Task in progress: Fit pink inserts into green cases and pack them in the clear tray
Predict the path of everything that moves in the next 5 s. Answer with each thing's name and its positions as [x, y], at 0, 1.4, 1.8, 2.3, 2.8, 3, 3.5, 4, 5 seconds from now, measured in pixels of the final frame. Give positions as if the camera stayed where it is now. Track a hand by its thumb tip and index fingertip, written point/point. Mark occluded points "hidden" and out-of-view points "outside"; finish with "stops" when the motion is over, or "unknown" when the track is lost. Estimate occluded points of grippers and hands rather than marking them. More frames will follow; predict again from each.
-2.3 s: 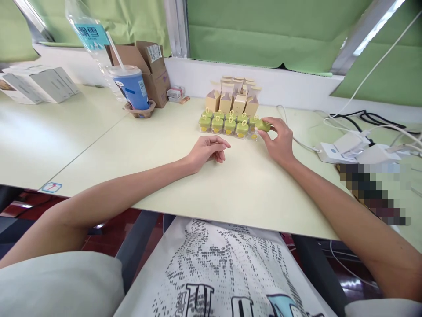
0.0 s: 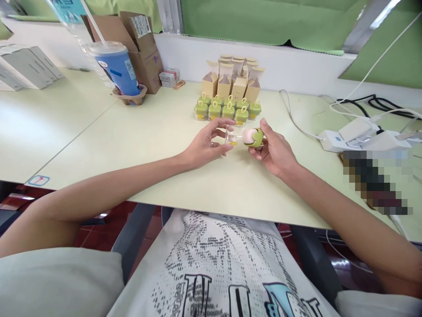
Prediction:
green case with pink insert: [255, 137] [244, 136] [236, 132] [241, 137] [237, 143] [237, 141] [263, 121] [257, 117] hidden
clear cover with yellow sticker: [233, 137] [234, 138] [229, 136] [237, 144] [236, 150] [236, 147] [260, 127] [255, 124] hidden
set of clear covers with yellow stickers: [222, 116] [222, 116] [222, 116] [222, 116] [222, 116] [222, 116] [222, 116] [228, 117] [229, 123]
left hand: [238, 151]/[235, 127] [237, 149]/[233, 129] [237, 144]/[225, 133] [241, 153]/[234, 131] [240, 161]/[226, 140] [237, 158]/[229, 136] [212, 124]/[205, 103] [203, 122]/[208, 82] [224, 127]/[228, 105]
right hand: [268, 113]/[253, 136] [240, 147]/[243, 129] [230, 160]/[232, 124] [230, 153]/[235, 130] [232, 155]/[231, 139] [233, 152]/[230, 137] [253, 128]/[264, 119] [248, 127]/[255, 112] [229, 130]/[231, 103]

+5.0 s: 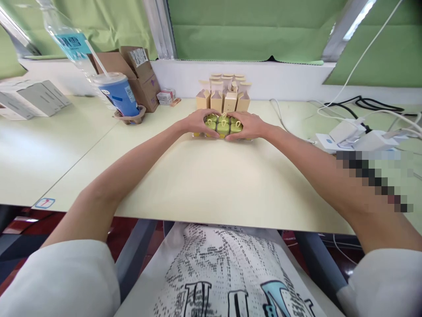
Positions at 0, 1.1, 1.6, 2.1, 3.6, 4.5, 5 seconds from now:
green case with pink insert: hidden [197, 135] [196, 136] [195, 134] [196, 134] [197, 118] [190, 92]
green case with pink insert: hidden [200, 125] [201, 126] hidden hidden [187, 120] [181, 101]
green case with pink insert: [211, 124] [211, 136] stops
green case with pink insert: [224, 127] [225, 138] stops
green case with pink insert: [237, 127] [240, 137] stops
left hand: [219, 138]/[221, 117] [204, 128]/[199, 119] [199, 133]/[201, 128] [199, 127]/[201, 127] [201, 129]/[199, 128] [198, 111]/[192, 112] [195, 88]/[181, 90]
right hand: [224, 140]/[225, 116] [232, 118]/[238, 115] [196, 148]/[193, 122] [191, 148]/[187, 127] [194, 146]/[184, 112] [189, 136]/[189, 112] [186, 110]/[189, 109]

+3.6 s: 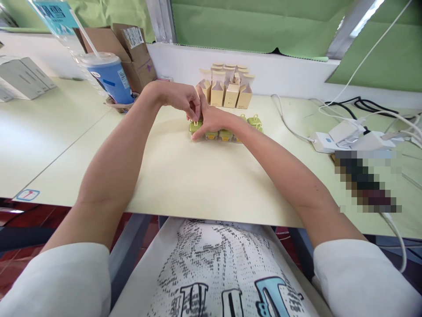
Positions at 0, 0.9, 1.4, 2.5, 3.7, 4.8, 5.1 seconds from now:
green case with pink insert: [195, 127] [196, 110] [190, 80] [226, 180] stops
green case with pink insert: hidden [186, 111] [180, 90] [217, 159] stops
green case with pink insert: [211, 129] [211, 129] [211, 129] [211, 129] [210, 129] [211, 128] [224, 103]
left hand: [201, 121]/[198, 121] [199, 102]/[191, 103] [197, 75]/[180, 77] [212, 144]/[213, 134] [212, 145]/[217, 116] [213, 143]/[218, 105] [214, 142]/[214, 87]
right hand: [192, 140]/[182, 103] [187, 128]/[188, 103] [185, 100]/[189, 99] [221, 126]/[224, 128] [214, 121]/[211, 122] [200, 123]/[205, 118] [227, 100]/[225, 100]

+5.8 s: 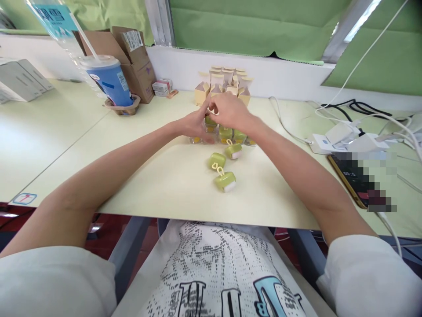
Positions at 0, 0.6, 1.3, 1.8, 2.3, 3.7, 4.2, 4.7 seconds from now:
green case with pink insert: [210, 122] [253, 144] [245, 160] stops
green case with pink insert: [226, 133] [226, 133] [226, 133] [225, 130] [230, 122] [262, 160] stops
green case with pink insert: [225, 122] [225, 122] [225, 122] [228, 118] [232, 114] [263, 147] stops
left hand: [213, 145]/[212, 90] [214, 146]/[219, 100] [222, 146]/[233, 94] [225, 148]/[235, 109] [226, 148]/[234, 99] [239, 143]/[256, 102] unknown
right hand: [214, 118]/[213, 119] [248, 135]/[248, 136] [225, 119]/[227, 116] [225, 127]/[225, 128] [237, 112]/[234, 116] [239, 124]/[239, 127] [238, 126]/[240, 129] [235, 125]/[237, 126]

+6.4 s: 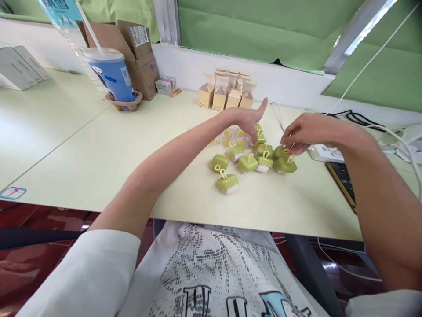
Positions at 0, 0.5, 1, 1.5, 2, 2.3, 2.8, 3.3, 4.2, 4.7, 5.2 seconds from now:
green case with pink insert: [260, 137] [259, 138] [259, 139] [249, 136] [199, 172] [206, 175] stops
green case with pink insert: [257, 129] [254, 126] [250, 122] [244, 117] [190, 157] [192, 164] stops
clear cover with yellow sticker: hidden hidden hidden hidden [255, 144] [255, 144] [252, 146] [252, 147] [249, 137] hidden hidden
set of clear covers with yellow stickers: [231, 137] [231, 137] [231, 137] [231, 137] [231, 137] [231, 137] [235, 121] [228, 128] [228, 121] [228, 118] [230, 115]
left hand: [254, 147]/[265, 96] [256, 145]/[261, 94] [253, 146]/[264, 97] [234, 124]/[247, 78] [198, 127]/[201, 121] [200, 128]/[204, 124] [202, 126]/[202, 122] [208, 129]/[209, 121] [210, 128]/[211, 126] [212, 116]/[211, 106] [220, 135]/[232, 101]

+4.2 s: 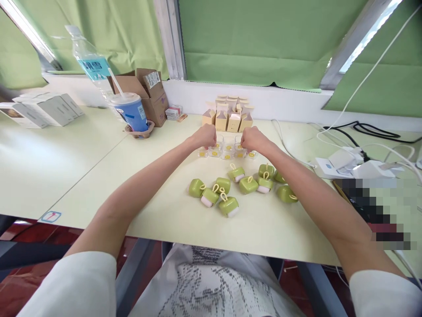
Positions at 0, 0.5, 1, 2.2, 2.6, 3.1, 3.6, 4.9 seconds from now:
left hand: [214, 149]/[215, 147] [216, 139]/[215, 129] [223, 157]/[233, 123] [207, 152]/[217, 129] [212, 154]/[222, 127] [207, 155]/[220, 126] [206, 152]/[215, 126] [204, 153]/[215, 129]

